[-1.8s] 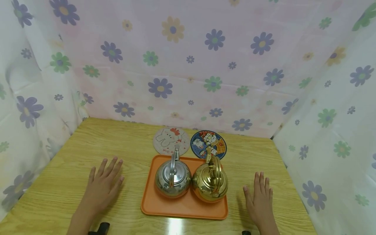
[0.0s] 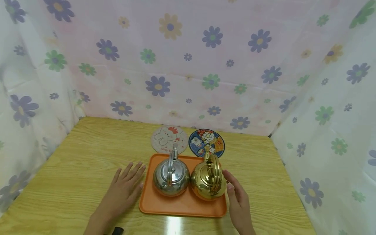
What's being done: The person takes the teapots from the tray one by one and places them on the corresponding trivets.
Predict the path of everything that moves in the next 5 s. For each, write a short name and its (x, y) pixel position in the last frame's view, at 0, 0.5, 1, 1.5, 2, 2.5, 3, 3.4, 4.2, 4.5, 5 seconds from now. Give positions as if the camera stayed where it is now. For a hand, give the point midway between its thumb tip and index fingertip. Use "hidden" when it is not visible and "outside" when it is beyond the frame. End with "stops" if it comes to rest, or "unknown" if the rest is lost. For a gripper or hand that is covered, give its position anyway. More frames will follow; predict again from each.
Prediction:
gold teapot: (209, 181) (209, 181) (208, 181) (208, 181) (208, 181) (208, 181) (207, 179) (208, 177) (209, 173) (209, 171) (209, 169)
right hand: (223, 176) (219, 173) (216, 171) (211, 169) (209, 170) (208, 169) (209, 167) (209, 165) (209, 162) (210, 160) (210, 157)

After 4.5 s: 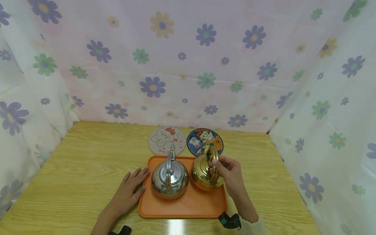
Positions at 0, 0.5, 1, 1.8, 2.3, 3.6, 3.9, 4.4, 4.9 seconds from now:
gold teapot: (208, 172) (208, 169) (208, 168) (207, 166) (207, 166) (207, 158) (208, 157) stops
right hand: (209, 161) (208, 157) (208, 155) (208, 153) (208, 153) (210, 144) (211, 143) (211, 141) (211, 140)

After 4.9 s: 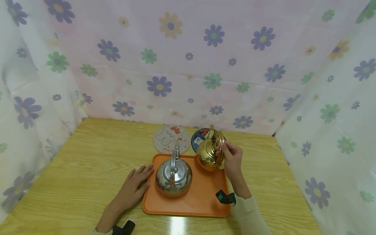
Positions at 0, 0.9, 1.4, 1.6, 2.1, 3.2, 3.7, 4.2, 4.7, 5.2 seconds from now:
gold teapot: (211, 154) (213, 150) (212, 147) (212, 146) (212, 144) stops
right hand: (215, 140) (216, 135) (216, 132) (216, 131) (216, 129) (212, 127) (211, 126) (212, 125) (212, 126) (225, 126)

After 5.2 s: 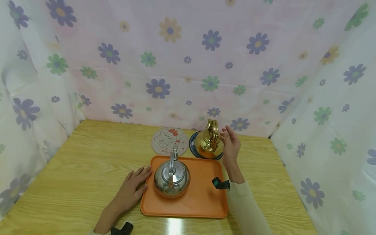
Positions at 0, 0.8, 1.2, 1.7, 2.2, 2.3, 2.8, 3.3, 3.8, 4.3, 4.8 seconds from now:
right hand: (222, 128) (207, 146) (195, 152) (185, 157) (175, 160) (174, 160) (167, 163) (164, 164) (165, 164) (166, 161) (168, 157)

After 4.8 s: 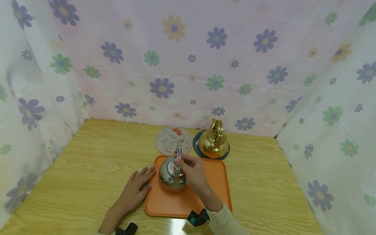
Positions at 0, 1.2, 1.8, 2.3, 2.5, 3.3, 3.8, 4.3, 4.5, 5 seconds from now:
silver teapot: (175, 172) (175, 168) (174, 166) (172, 165) (171, 165) (172, 160) (173, 158) (173, 157) (173, 156) (172, 153)
right hand: (172, 157) (173, 154) (171, 151) (168, 150) (169, 149) (171, 145) (172, 142) (172, 141) (172, 140) (169, 137)

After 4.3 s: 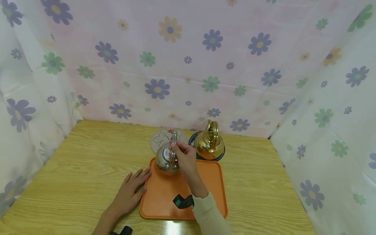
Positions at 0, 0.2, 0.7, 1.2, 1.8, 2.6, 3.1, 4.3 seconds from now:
silver teapot: (169, 159) (169, 157) (168, 154) (167, 151) (170, 148) (171, 145) (169, 143) (170, 142)
right hand: (168, 142) (167, 141) (165, 138) (165, 135) (167, 132) (168, 127) (168, 125) (165, 125)

